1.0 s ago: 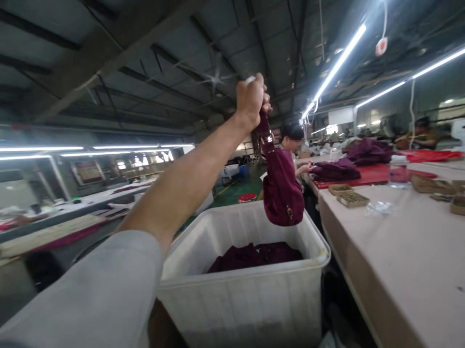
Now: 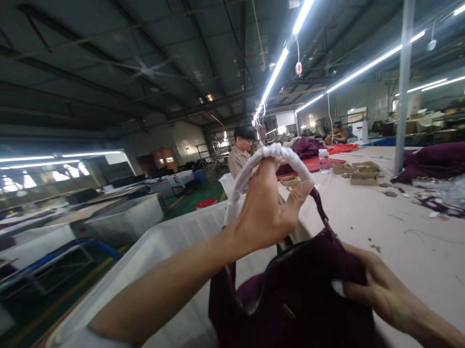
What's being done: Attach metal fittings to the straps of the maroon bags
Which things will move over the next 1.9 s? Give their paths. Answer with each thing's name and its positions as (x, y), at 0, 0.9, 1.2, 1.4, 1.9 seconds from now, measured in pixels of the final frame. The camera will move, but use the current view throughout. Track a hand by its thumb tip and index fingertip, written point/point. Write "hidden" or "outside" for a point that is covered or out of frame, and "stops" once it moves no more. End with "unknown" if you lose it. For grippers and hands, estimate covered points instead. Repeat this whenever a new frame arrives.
maroon bag with white-wrapped strap: (294, 300) outside outside outside (336, 340)
left hand: (317, 188)/(299, 165) (313, 306)/(333, 282) (316, 275)/(319, 277) (320, 290)/(321, 285) (321, 277)/(326, 286)
right hand: (339, 285)/(323, 248) (332, 273)/(319, 264) (334, 292)/(333, 300) (344, 292)/(341, 303) (348, 269)/(344, 269)

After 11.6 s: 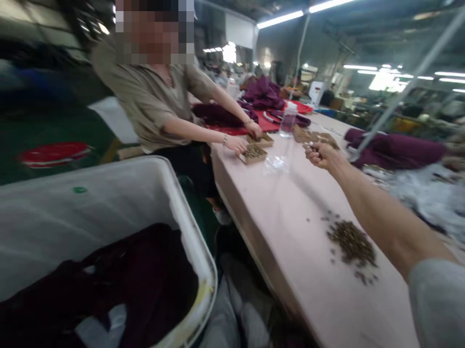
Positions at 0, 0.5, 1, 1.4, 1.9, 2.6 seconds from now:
handful of brass metal fittings: (324, 202) (444, 284) (440, 314) (447, 329) stops

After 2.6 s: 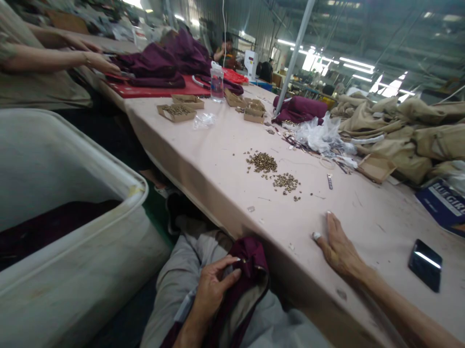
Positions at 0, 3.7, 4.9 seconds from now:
maroon bag with white-wrapped strap: (243, 285) (238, 306) outside
left hand: (240, 271)/(240, 263) (234, 310)/(232, 298) (237, 316)/(237, 298)

